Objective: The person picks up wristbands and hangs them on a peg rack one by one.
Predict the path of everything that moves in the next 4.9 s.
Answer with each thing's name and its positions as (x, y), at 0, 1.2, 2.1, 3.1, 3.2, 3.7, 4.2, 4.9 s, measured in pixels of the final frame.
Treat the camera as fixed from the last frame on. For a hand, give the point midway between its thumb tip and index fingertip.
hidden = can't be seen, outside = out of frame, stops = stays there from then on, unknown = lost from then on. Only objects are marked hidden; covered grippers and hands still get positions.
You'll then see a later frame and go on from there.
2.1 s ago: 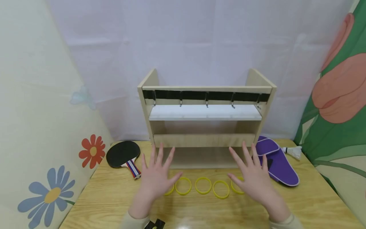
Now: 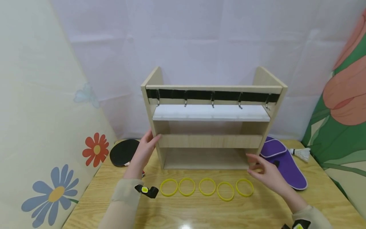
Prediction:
yellow wristband: (245, 187) (245, 187) (244, 187) (233, 175) (230, 173) (217, 164) (203, 156) (191, 145)
right hand: (234, 162) (233, 174) (234, 180) (226, 166) (223, 165) (211, 155) (198, 148) (187, 138)

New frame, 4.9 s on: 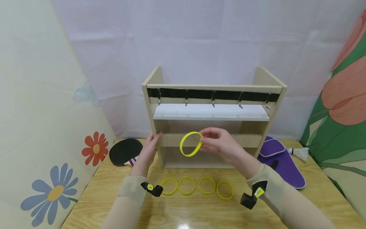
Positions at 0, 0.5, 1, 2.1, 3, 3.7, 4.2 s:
yellow wristband: (192, 144) (181, 137) (171, 126) (165, 108) (162, 113) (159, 112) (159, 112)
right hand: (188, 137) (179, 133) (170, 124) (164, 113) (162, 118) (175, 133) (189, 151)

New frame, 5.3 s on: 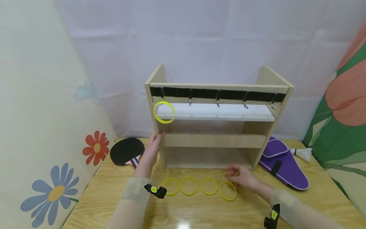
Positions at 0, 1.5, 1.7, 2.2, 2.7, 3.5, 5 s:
yellow wristband: (228, 191) (227, 186) (227, 183) (222, 171) (215, 159) (202, 132) (194, 111)
right hand: (213, 174) (219, 178) (218, 173) (215, 161) (211, 152) (200, 131) (190, 116)

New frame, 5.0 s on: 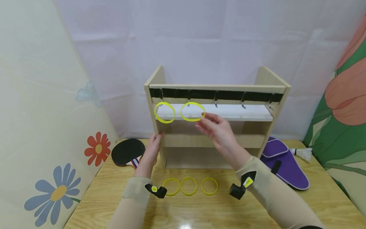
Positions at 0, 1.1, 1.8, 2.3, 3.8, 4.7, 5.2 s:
yellow wristband: (209, 186) (209, 186) (209, 186) (209, 186) (209, 186) (211, 185) (214, 176)
right hand: (189, 116) (187, 122) (196, 148) (200, 160) (202, 180) (204, 179) (207, 171)

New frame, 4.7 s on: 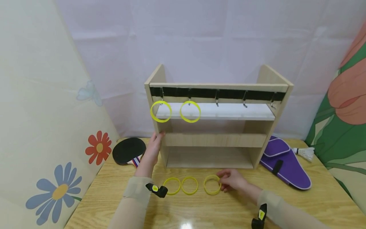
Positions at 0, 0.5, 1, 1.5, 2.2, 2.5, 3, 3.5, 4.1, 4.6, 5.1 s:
yellow wristband: (212, 184) (214, 175) (218, 162) (221, 151) (222, 132) (221, 123) (220, 110) (219, 112) stops
right hand: (205, 178) (208, 170) (213, 158) (216, 148) (217, 132) (217, 125) (216, 114) (214, 116) (210, 120) (203, 135) (192, 158)

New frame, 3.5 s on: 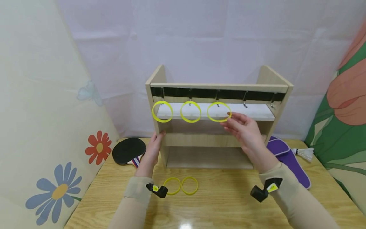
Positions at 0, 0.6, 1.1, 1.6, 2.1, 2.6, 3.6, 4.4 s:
yellow wristband: (190, 185) (190, 185) (190, 185) (190, 185) (190, 185) (190, 185) (191, 188) (202, 177)
right hand: (214, 117) (211, 120) (204, 135) (192, 158) (188, 171) (185, 176) (185, 180) (196, 174)

